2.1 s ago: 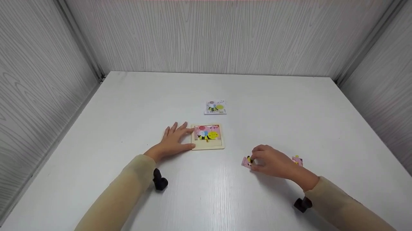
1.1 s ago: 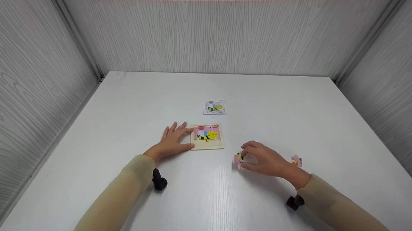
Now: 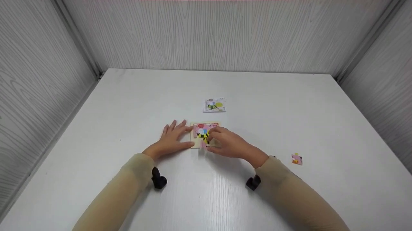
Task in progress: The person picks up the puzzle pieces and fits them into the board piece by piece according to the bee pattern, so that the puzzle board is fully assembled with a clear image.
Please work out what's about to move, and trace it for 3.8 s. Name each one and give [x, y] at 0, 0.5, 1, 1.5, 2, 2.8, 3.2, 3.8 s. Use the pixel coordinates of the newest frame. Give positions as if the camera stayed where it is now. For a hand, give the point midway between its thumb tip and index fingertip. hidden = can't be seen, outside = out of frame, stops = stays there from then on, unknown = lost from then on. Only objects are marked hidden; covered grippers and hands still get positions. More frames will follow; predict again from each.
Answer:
right hand: [205, 144] [201, 141] [199, 139] stops

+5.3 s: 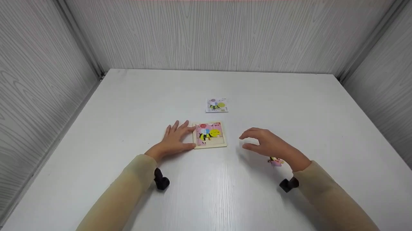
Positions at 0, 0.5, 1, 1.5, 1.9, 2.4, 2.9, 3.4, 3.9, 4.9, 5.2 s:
pink puzzle piece with bee stripes and legs: [276, 161] [276, 161] [276, 161] [275, 161] [273, 161] [260, 154] [241, 148] [226, 143] [215, 141] [210, 140] [210, 140]
right hand: [239, 141] [260, 146] [272, 156] [275, 161] [274, 161] [261, 153] [241, 147] [226, 142] [215, 141] [209, 140] [209, 140]

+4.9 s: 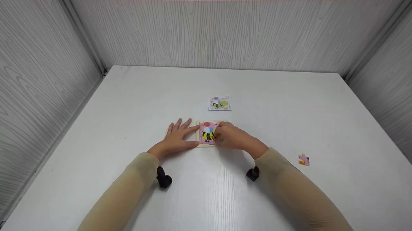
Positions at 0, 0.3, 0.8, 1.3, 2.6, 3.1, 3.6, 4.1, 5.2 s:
right hand: [212, 138] [211, 138] [211, 138] [210, 138] [208, 144] [211, 138] [222, 136] [238, 135] [279, 139]

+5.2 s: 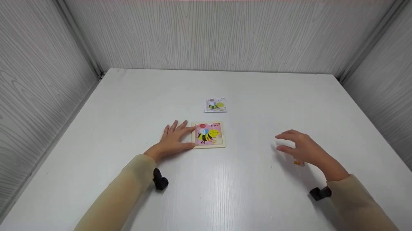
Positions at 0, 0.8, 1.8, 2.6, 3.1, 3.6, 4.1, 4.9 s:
pink puzzle piece with orange mark: [299, 161] [299, 161] [296, 157] [279, 150] [263, 146] [247, 142] [231, 137] [218, 138]
right hand: [274, 140] [295, 152] [297, 156] [280, 149] [264, 146] [248, 142] [232, 136] [217, 136]

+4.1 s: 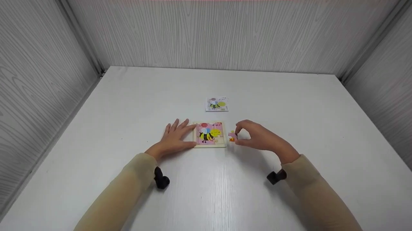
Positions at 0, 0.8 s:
pink puzzle piece with orange mark: [233, 137] [219, 138]
right hand: [233, 136] [219, 136]

